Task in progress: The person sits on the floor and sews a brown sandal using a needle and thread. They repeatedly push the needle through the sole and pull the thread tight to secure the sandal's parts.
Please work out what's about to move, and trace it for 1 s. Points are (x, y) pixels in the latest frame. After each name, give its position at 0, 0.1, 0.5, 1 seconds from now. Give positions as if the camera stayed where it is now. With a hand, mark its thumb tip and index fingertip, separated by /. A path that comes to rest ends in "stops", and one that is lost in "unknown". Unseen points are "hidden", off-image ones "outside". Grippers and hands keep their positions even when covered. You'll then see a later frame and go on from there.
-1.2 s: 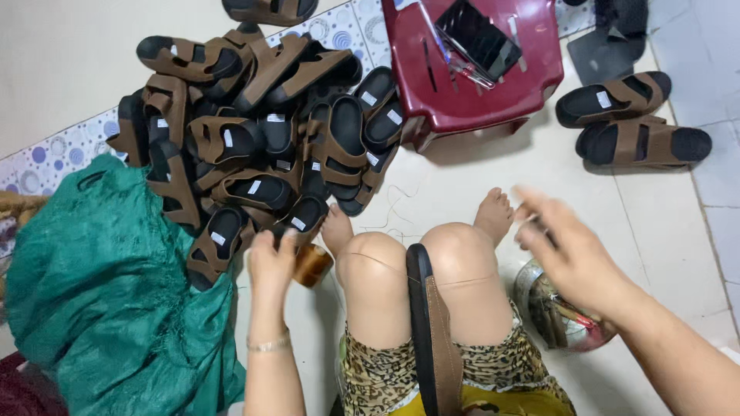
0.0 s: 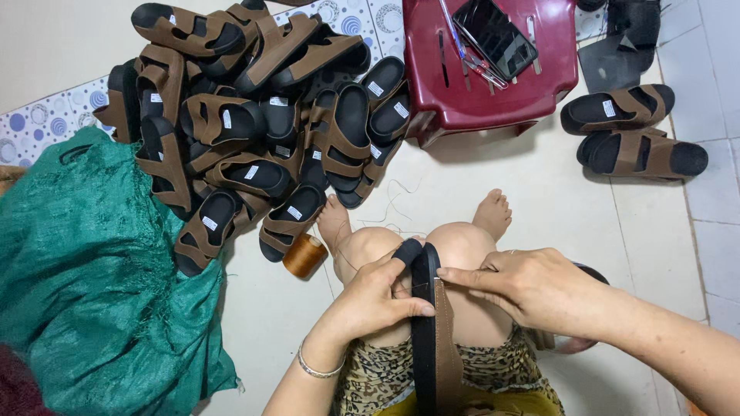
left hand: (434, 310)/(422, 268) (433, 310)/(417, 279) (441, 309)/(428, 254) (449, 307)/(412, 284)
right hand: (479, 296)/(443, 277) (485, 294)/(444, 275) (510, 291)/(450, 268) (438, 278)/(433, 260)

